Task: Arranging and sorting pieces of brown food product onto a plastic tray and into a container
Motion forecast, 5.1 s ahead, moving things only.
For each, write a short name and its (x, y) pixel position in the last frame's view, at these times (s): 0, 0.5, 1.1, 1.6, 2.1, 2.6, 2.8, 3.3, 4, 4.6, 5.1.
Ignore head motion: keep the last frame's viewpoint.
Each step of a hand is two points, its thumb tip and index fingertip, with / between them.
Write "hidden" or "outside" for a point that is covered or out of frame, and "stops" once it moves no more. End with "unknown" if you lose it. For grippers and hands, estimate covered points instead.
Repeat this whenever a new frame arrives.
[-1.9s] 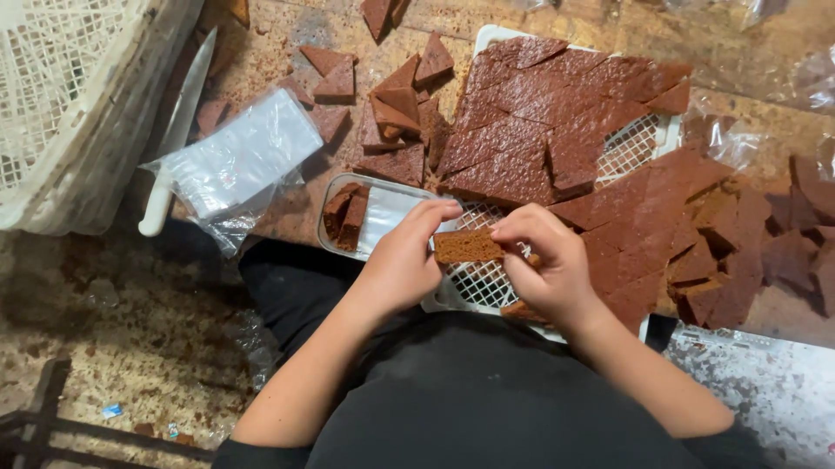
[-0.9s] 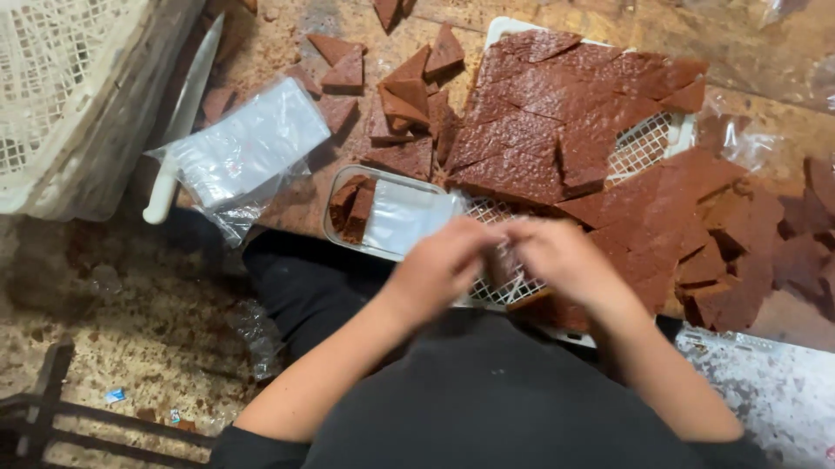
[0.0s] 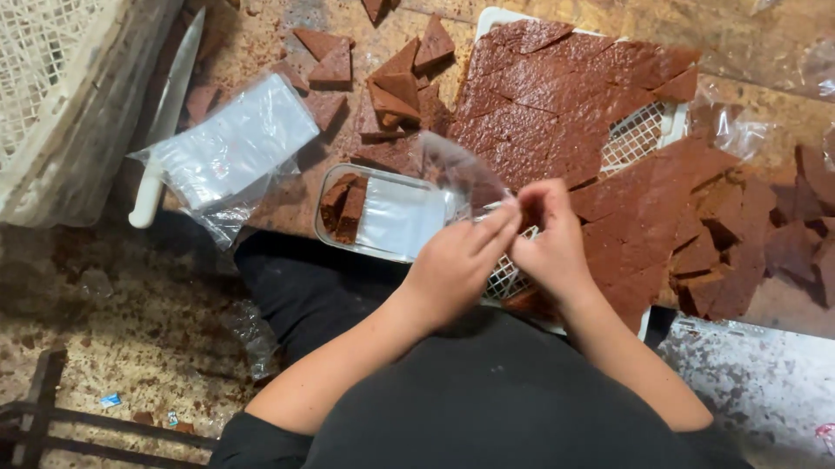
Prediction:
brown cake slice: (488, 190) (500, 206) hidden hidden hidden hidden hidden hidden hidden hidden hidden
brown cake slice: (532, 305) (532, 305) (532, 305) (532, 305) (543, 291) (523, 251) (494, 240) hidden hidden hidden hidden
brown cake slice: hidden hidden hidden hidden hidden (458, 167) (434, 150) (384, 141) (395, 146) (467, 205) hidden
small clear plastic bag: (459, 169) (510, 222) hidden hidden hidden hidden hidden hidden hidden hidden hidden
small clear plastic bag: hidden hidden hidden hidden (419, 218) (467, 217) (462, 202) hidden hidden hidden hidden
small clear plastic bag: hidden hidden hidden hidden hidden hidden hidden hidden (419, 228) (474, 205) hidden
left hand: (490, 243)/(520, 216) (504, 283)/(530, 266) (421, 232)/(431, 221) (480, 259)/(508, 237) (426, 235)/(429, 229) (467, 265)/(493, 230) (475, 250)/(497, 214) (470, 269)/(500, 246) (429, 251)/(430, 243) (483, 281)/(514, 243) (436, 239)/(428, 241)
right hand: (505, 227)/(518, 189) (511, 244)/(496, 200) (554, 243)/(567, 210) (524, 249)/(495, 234) (543, 318)/(516, 301) (555, 253)/(554, 231) (524, 277)/(507, 243) (478, 262)/(469, 245) (420, 159)/(415, 136) (480, 221)/(468, 192) (464, 180)/(435, 150)

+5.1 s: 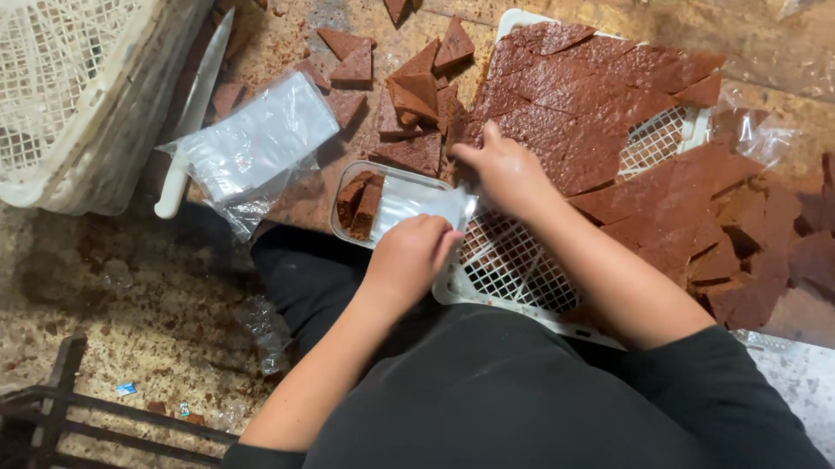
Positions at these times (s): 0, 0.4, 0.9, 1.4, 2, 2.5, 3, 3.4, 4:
brown cake slice: hidden (511, 210) (534, 222) (542, 211) hidden hidden hidden hidden hidden
brown cake slice: hidden (507, 241) (476, 281) (476, 281) (486, 284) (498, 269) (503, 274) (505, 255) (489, 215)
small clear plastic bag: (441, 208) (438, 217) (439, 214) (535, 227) hidden hidden hidden hidden hidden
left hand: (455, 237)/(446, 239) (442, 224)/(437, 228) (425, 234)/(451, 201) (485, 269)/(507, 248) (284, 267)/(283, 269) (297, 223)/(284, 228) (332, 255)/(307, 250) (453, 242)/(446, 226) (436, 219)/(468, 189)
right hand: (483, 181)/(456, 150) (538, 225)/(539, 210) (566, 250)/(568, 224) (558, 222)/(536, 200) (482, 308)/(478, 272) (492, 288)/(496, 267) (503, 275)/(504, 253) (516, 268)/(513, 245) (518, 243)/(514, 220)

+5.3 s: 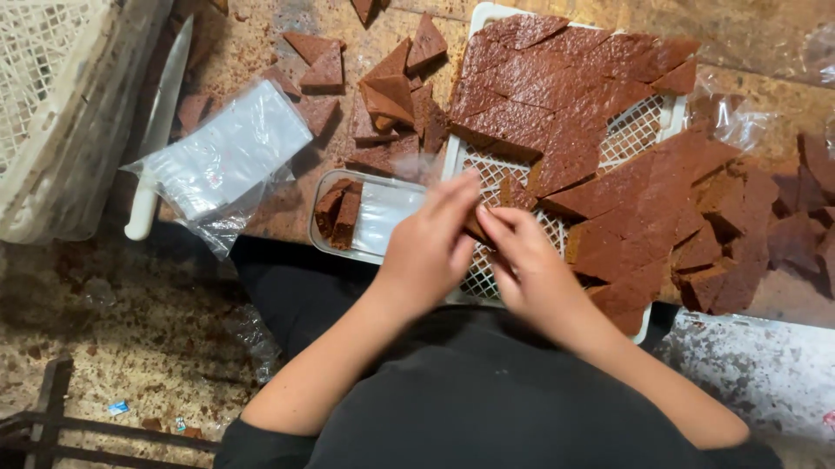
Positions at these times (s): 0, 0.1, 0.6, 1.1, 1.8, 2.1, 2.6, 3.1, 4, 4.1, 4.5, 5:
brown cake slice: (478, 228) (455, 202) hidden hidden hidden hidden hidden hidden hidden hidden hidden hidden
brown cake slice: (518, 193) (518, 193) (510, 200) (456, 203) hidden hidden hidden hidden hidden hidden hidden hidden
brown cake slice: hidden hidden hidden hidden (562, 213) (492, 227) (442, 203) hidden hidden hidden hidden hidden
brown cake slice: hidden hidden hidden hidden hidden (521, 260) (521, 260) (521, 260) (521, 260) (521, 260) (494, 243) hidden
small clear plastic bag: hidden hidden (428, 243) (470, 202) hidden hidden hidden hidden hidden hidden hidden hidden
small clear plastic bag: hidden hidden hidden hidden (410, 230) (414, 228) (458, 203) hidden hidden hidden hidden hidden
small clear plastic bag: hidden hidden hidden hidden hidden hidden hidden hidden (410, 221) (417, 226) (459, 231) hidden
left hand: (466, 237)/(487, 193) (495, 263)/(522, 232) (431, 244)/(427, 240) (484, 261)/(514, 234) (413, 251)/(412, 241) (400, 252)/(426, 231) (465, 266)/(498, 226) (427, 251)/(426, 249) (422, 255)/(426, 241) (425, 250)/(424, 245) (451, 252)/(472, 211) (425, 255)/(424, 240)
right hand: (496, 253)/(480, 220) (497, 250)/(482, 195) (492, 216)/(522, 190) (491, 249)/(483, 199) (562, 199)/(557, 168) (512, 237)/(522, 220) (485, 261)/(478, 246) (560, 186)/(556, 141) (576, 192)/(616, 130) (527, 253)/(509, 201) (515, 279)/(489, 229) (647, 177)/(627, 119)

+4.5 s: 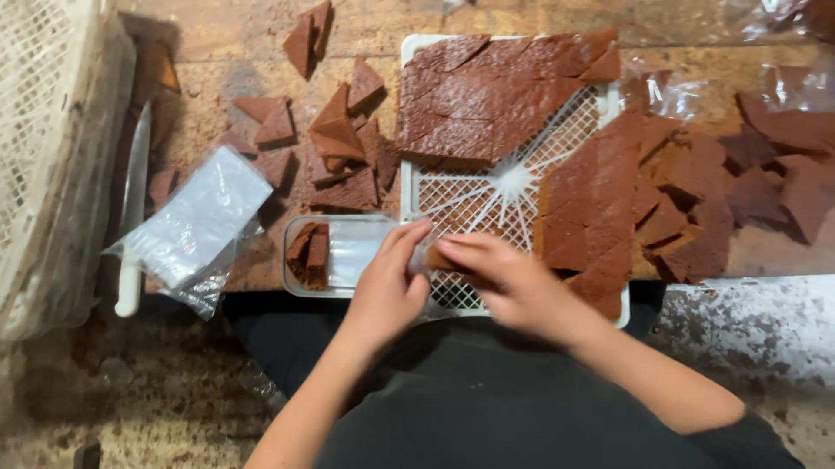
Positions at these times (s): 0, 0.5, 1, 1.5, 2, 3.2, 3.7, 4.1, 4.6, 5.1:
brown cake slice: hidden hidden (518, 171) (439, 188) stops
brown cake slice: hidden hidden (549, 141) (437, 226) hidden hidden hidden hidden hidden hidden
brown cake slice: hidden (562, 243) (562, 243) (562, 243) (562, 243) (504, 198) (457, 250) hidden hidden hidden
brown cake slice: hidden hidden hidden hidden hidden hidden (557, 263) (557, 263) (457, 244) hidden
small clear plastic bag: hidden (384, 251) (382, 254) (439, 227) hidden hidden hidden hidden hidden hidden
left hand: (417, 271)/(428, 229) (398, 278)/(394, 264) (385, 273)/(392, 255) (455, 287)/(483, 259) (392, 274)/(394, 271) (402, 269)/(400, 266) (435, 277)/(454, 234) (400, 282)/(396, 273) (402, 278)/(417, 235) (404, 274)/(404, 261)
right hand: (481, 285)/(443, 244) (576, 168)/(544, 119) (545, 170)/(551, 125) (476, 269)/(443, 239) (590, 218)/(562, 201) (523, 208)/(499, 173) (468, 264)/(452, 230) (562, 253)/(544, 226) (480, 254)/(472, 231) (495, 178)/(464, 139)

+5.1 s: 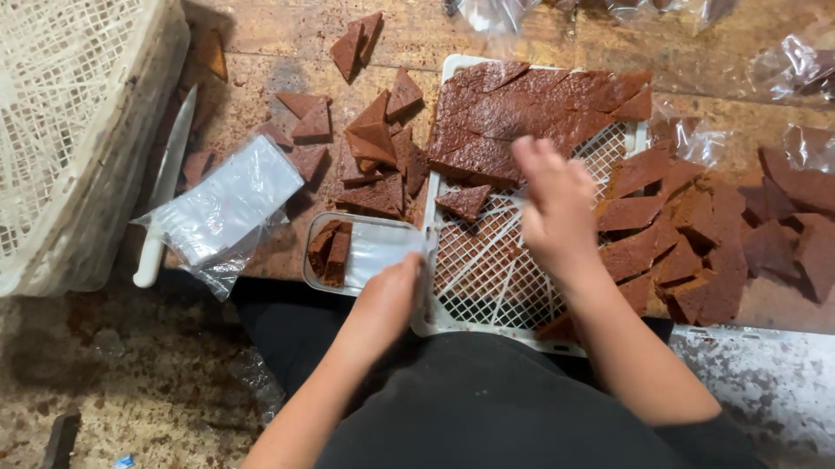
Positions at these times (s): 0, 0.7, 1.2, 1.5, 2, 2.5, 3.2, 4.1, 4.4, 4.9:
brown cake slice: (465, 202) (477, 245) hidden hidden hidden hidden hidden hidden hidden hidden
brown cake slice: (639, 172) (639, 172) (628, 165) (624, 162) (488, 221) (484, 238) (496, 280) (545, 266) (485, 294) hidden
brown cake slice: hidden hidden hidden hidden hidden hidden (440, 291) (486, 247) stops
small clear plastic bag: (402, 250) (415, 213) hidden hidden hidden hidden hidden hidden hidden hidden
left hand: (423, 280)/(424, 267) (454, 268)/(471, 234) (412, 283)/(413, 279) (406, 281)/(411, 272) (408, 282)/(410, 276) (411, 287)/(413, 282) (471, 296)/(454, 274) (453, 291)/(472, 256) (462, 292)/(482, 254) (418, 284)/(415, 278)
right hand: (526, 197)/(501, 156) (466, 264)/(470, 247) (626, 163)/(633, 139) (622, 165)/(652, 159) (509, 231)/(514, 197) (510, 250)/(493, 229) (509, 285)/(484, 268) (542, 277)/(556, 249) (491, 306)/(482, 276) (589, 215)/(594, 177)

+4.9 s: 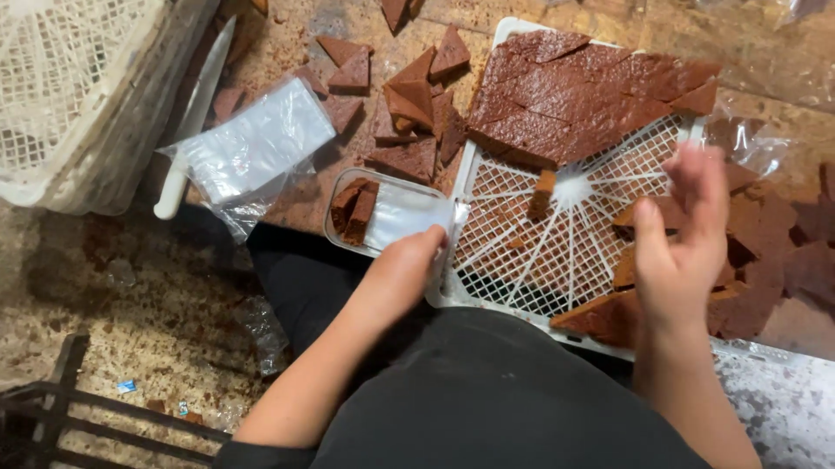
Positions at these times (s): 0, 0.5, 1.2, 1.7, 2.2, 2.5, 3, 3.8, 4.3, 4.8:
brown cake slice: (541, 195) (484, 215) hidden hidden hidden hidden hidden hidden hidden hidden
brown cake slice: (639, 215) (639, 215) (639, 215) (639, 215) (639, 215) (639, 215) (639, 215) (639, 215) (639, 215) (597, 240)
brown cake slice: (628, 267) (628, 267) (628, 267) (560, 225) (562, 235) (555, 217) (555, 217) (487, 211) hidden hidden
brown cake slice: hidden hidden hidden hidden (598, 317) (530, 247) hidden hidden hidden hidden
small clear plastic bag: hidden hidden (433, 226) (433, 222) (438, 222) (459, 217) (666, 35) hidden hidden hidden
left hand: (441, 256)/(438, 249) (441, 246)/(460, 208) (440, 249)/(437, 243) (427, 246)/(438, 236) (452, 253)/(459, 245) (471, 264)/(494, 224) (438, 262)/(445, 251) (485, 271)/(526, 236) (445, 254)/(437, 250) (454, 260)/(462, 252)
right hand: (637, 206)/(652, 166) (504, 238)/(491, 207) (667, 256)/(702, 265) (547, 232)/(574, 212) (585, 281)/(566, 241) (540, 269)/(535, 240) (645, 208)/(646, 158) (518, 245)/(521, 204) (601, 235)/(640, 185) (598, 263)/(585, 233)

